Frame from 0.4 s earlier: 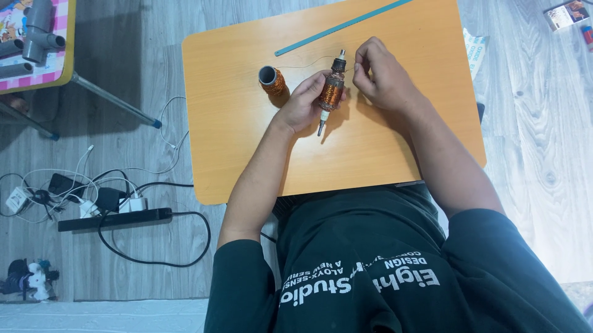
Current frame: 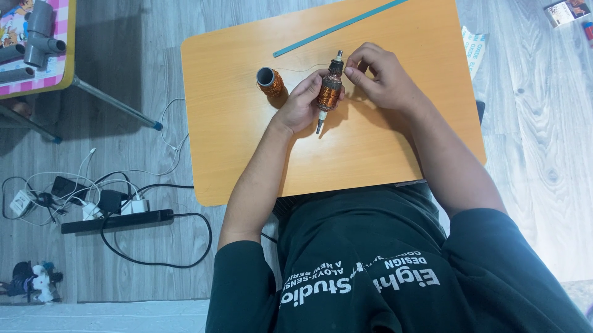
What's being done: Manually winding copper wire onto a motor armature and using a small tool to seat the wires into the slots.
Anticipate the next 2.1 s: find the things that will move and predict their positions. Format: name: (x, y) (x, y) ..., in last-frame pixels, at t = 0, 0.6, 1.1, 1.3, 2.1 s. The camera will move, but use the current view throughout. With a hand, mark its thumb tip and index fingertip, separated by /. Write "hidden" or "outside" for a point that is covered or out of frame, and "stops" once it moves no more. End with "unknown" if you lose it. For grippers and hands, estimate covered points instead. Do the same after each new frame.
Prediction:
gray tube spool of copper wire: (271, 84) (271, 84) (277, 81) (277, 81) (286, 80)
thin copper wire strand: (318, 65) (300, 67) (332, 50) (332, 47) (348, 47)
left hand: (319, 77)/(335, 72) (312, 69)/(328, 65) (318, 69)/(333, 66) (315, 70)/(331, 72) (325, 75)/(325, 82)
right hand: (347, 71)/(349, 71) (346, 72)/(347, 74) (359, 55)/(360, 56) (361, 50)/(359, 50) (365, 45)/(367, 32)

